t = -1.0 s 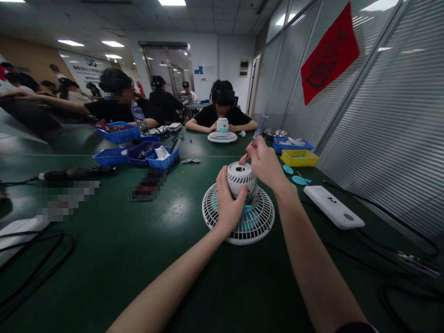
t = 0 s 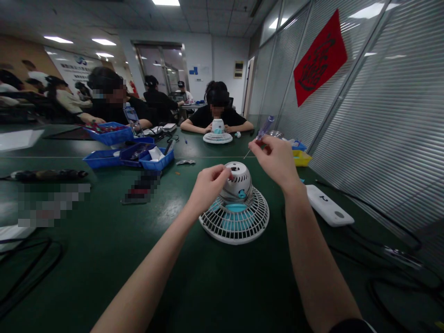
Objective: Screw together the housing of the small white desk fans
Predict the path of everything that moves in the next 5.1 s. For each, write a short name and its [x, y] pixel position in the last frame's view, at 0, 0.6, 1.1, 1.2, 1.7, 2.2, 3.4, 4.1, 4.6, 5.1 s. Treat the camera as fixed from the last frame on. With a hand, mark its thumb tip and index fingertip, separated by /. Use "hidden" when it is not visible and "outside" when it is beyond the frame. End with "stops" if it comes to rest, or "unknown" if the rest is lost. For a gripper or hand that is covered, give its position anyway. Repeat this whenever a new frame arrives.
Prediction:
purple-handled screwdriver: [261, 135] [260, 148] [257, 156] [252, 160] [251, 159] [249, 160] [251, 160] [258, 157] stops
round turquoise fan cap: [237, 207] [238, 203] [229, 176] [228, 173] [233, 166] stops
left hand: [229, 173]/[230, 185] [229, 205]/[230, 211] [222, 170]/[216, 181] [220, 167]/[213, 179] [217, 165]/[222, 169] [219, 173]/[228, 170] [219, 175]/[226, 171] stops
right hand: [249, 144]/[251, 152] [250, 141]/[249, 152] [230, 156]/[252, 162] [229, 165]/[249, 166] [239, 163]/[244, 165] [244, 165]/[243, 165] [239, 166]/[248, 166] [250, 164]/[253, 163] [245, 163]/[252, 165] [243, 167]/[253, 165]

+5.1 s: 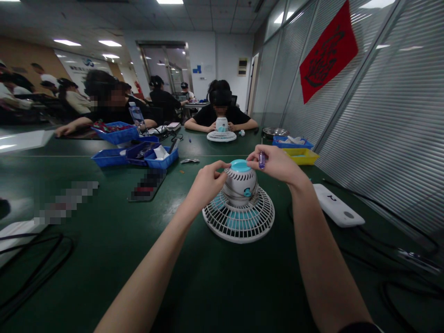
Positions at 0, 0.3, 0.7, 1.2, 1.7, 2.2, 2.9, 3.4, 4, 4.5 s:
small white desk fan: [239, 201] [239, 201] [239, 201] [239, 201] [239, 201] [240, 201] [238, 200] [238, 200] [242, 166] [219, 129]
purple-handled screwdriver: [262, 156] [261, 157] [263, 157] [264, 155] [263, 157] [265, 156] [264, 159] [255, 235] [243, 189] [254, 185]
left hand: [224, 176]/[233, 171] [224, 176]/[232, 170] [224, 175]/[232, 170] [228, 170]/[231, 168] [233, 171]/[236, 165] [234, 171]/[235, 164] [230, 174]/[233, 162] [230, 173]/[233, 160] [197, 178]/[201, 175] [204, 185]/[210, 184]
right hand: [248, 165]/[259, 163] [249, 165]/[258, 163] [253, 163]/[260, 162] [249, 162]/[260, 160] [249, 164]/[260, 162] [249, 160]/[261, 161] [252, 151]/[259, 161] [242, 227]/[242, 227] [239, 193]/[238, 186] [254, 185]/[250, 187]

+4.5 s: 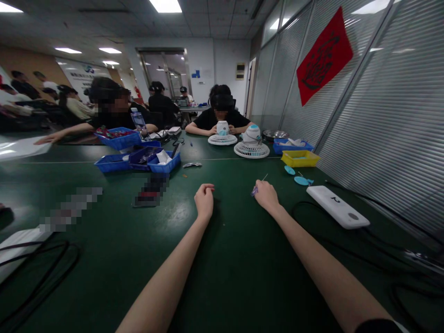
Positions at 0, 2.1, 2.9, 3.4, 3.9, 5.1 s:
small white desk fan: [223, 134] [223, 134] [220, 167] [229, 176] [241, 188] [243, 189]
purple-handled screwdriver: [257, 188] [257, 192] [260, 191] [273, 183] stops
left hand: [207, 189]/[213, 188] [201, 186]/[196, 178] [210, 187]/[199, 178] [201, 185]/[206, 184] [206, 186]/[213, 185] [220, 188]/[225, 182]
right hand: [257, 188]/[253, 190] [255, 190]/[254, 193] [256, 190]/[256, 192] [269, 182]/[269, 183] [266, 184]/[268, 186] [261, 179]/[265, 185]

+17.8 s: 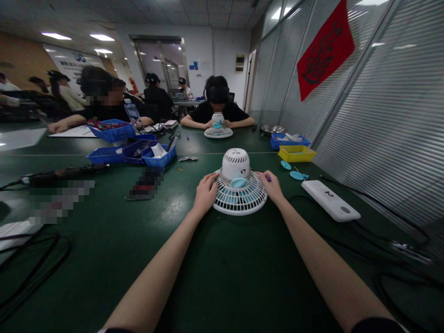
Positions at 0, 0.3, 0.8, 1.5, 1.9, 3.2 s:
small white desk fan: [238, 182] [238, 185] [238, 202] [237, 204] stops
purple-handled screwdriver: [268, 178] [271, 177] [273, 179] [260, 167] [255, 167] [264, 162]
left hand: [214, 183]/[220, 176] [214, 182]/[220, 179] [210, 177]/[216, 180] [232, 165]/[229, 170] [237, 172]/[234, 170] [219, 166]/[216, 169]
right hand: [258, 174]/[262, 181] [261, 175]/[265, 181] [260, 175]/[264, 185] [243, 164]/[248, 174] [237, 168]/[246, 174] [252, 163]/[251, 162]

